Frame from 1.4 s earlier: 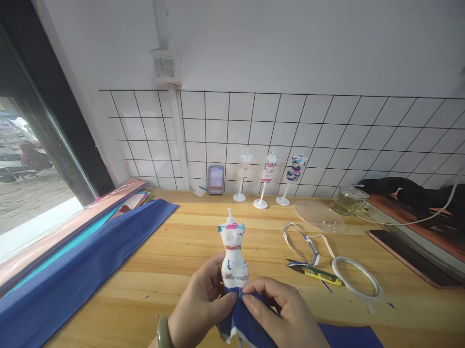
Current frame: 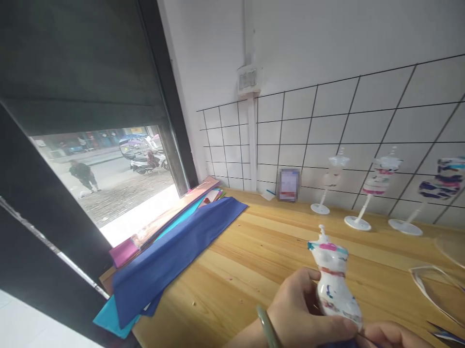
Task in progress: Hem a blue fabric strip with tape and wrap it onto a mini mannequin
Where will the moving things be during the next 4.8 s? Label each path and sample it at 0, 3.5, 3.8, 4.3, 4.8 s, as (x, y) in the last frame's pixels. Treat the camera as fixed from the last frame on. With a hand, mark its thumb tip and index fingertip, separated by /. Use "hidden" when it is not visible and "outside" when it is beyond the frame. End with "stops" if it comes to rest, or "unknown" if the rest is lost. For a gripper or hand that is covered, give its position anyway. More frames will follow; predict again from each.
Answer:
blue fabric strip with white taped hem: (344, 344) outside outside outside outside
left hand: outside/(338, 293) (362, 322)/(339, 285) (358, 322)/(338, 282) (361, 331)/(343, 288) (379, 339)/(354, 295)

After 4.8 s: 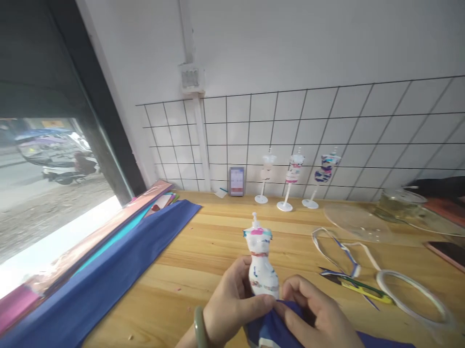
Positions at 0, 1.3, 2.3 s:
left hand: (279, 303)/(270, 271) (272, 293)/(270, 275) (276, 304)/(275, 282)

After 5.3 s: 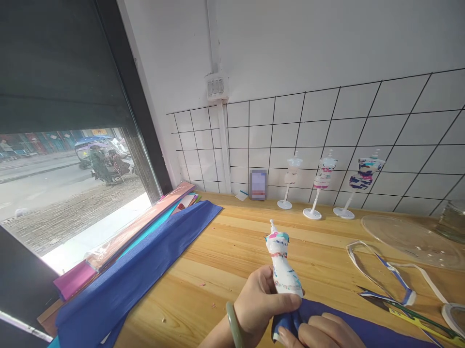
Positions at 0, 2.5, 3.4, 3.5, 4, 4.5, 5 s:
white mini mannequin with teal and pink marks: (284, 271) (287, 270) (288, 267) (288, 268) (290, 271) (296, 277) (296, 277)
blue fabric strip with white taped hem: (302, 317) (309, 332) (303, 324) (301, 325) (302, 330) (307, 339) (308, 336)
left hand: (307, 305)/(299, 291) (306, 303)/(299, 275) (299, 288)/(291, 264) (299, 286)/(291, 264) (299, 288)/(298, 273) (303, 296)/(303, 273) (307, 305)/(301, 271)

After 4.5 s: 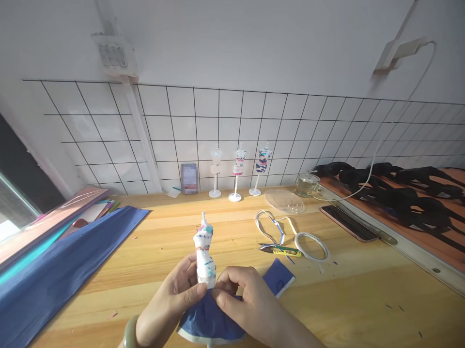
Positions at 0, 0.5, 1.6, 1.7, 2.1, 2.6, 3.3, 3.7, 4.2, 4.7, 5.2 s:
white mini mannequin with teal and pink marks: (206, 264) (207, 263) (205, 264) (205, 264) (208, 265) (209, 266) (200, 256) (200, 256) (204, 262) (203, 262) (206, 264)
blue fabric strip with white taped hem: (211, 318) (212, 315) (212, 319) (212, 318) (215, 319) (213, 324) (225, 285) (216, 286) (209, 318) stops
left hand: (208, 280)/(214, 256) (212, 287)/(214, 255) (210, 290)/(213, 254) (209, 291)/(213, 255) (211, 293)/(216, 257) (214, 288)/(221, 265) (208, 269)/(213, 268) (208, 271)/(214, 262) (207, 282)/(216, 259) (205, 284)/(213, 257) (207, 287)/(218, 262)
right hand: (217, 295)/(224, 304) (218, 291)/(222, 303) (213, 296)/(213, 305) (213, 296)/(212, 303) (214, 294)/(218, 295) (214, 296)/(220, 299) (208, 308)/(202, 319) (202, 332)/(197, 322) (211, 285)/(219, 305) (210, 299)/(218, 304) (210, 295)/(217, 302)

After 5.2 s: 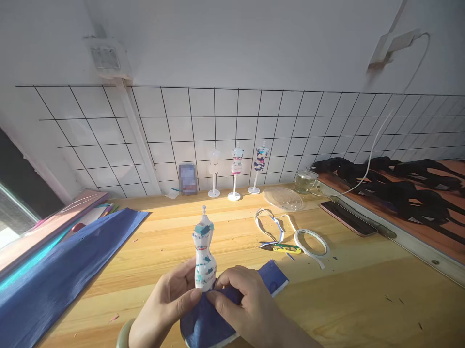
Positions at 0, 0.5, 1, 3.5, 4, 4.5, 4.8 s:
blue fabric strip with white taped hem: (208, 321) (207, 325) (210, 324) (196, 331) (198, 330) (203, 332) (209, 325)
left hand: (205, 288)/(217, 262) (205, 293)/(214, 257) (206, 296)/(215, 258) (203, 315)/(215, 266) (201, 320)/(217, 270) (204, 311)/(215, 267) (205, 303)/(215, 258)
right hand: (209, 295)/(216, 302) (215, 304)/(210, 306) (211, 295)/(212, 297) unknown

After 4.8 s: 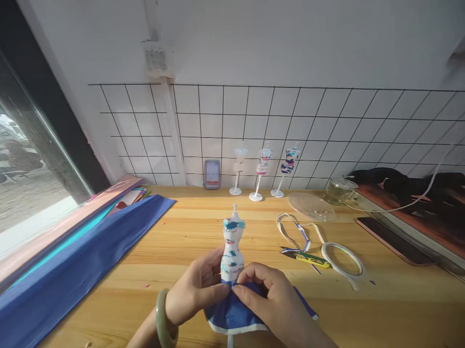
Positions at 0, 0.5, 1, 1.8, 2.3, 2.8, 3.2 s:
left hand: (232, 290)/(242, 251) (234, 291)/(243, 252) (233, 284)/(241, 248) (235, 291)/(242, 253) (234, 286)/(241, 252) (235, 295)/(243, 256) (238, 299)/(247, 261)
right hand: (235, 286)/(238, 292) (235, 286)/(239, 293) (235, 298)/(242, 305) (235, 293)/(235, 302) (236, 293)/(236, 302) (236, 292)/(232, 301) (237, 288)/(239, 296)

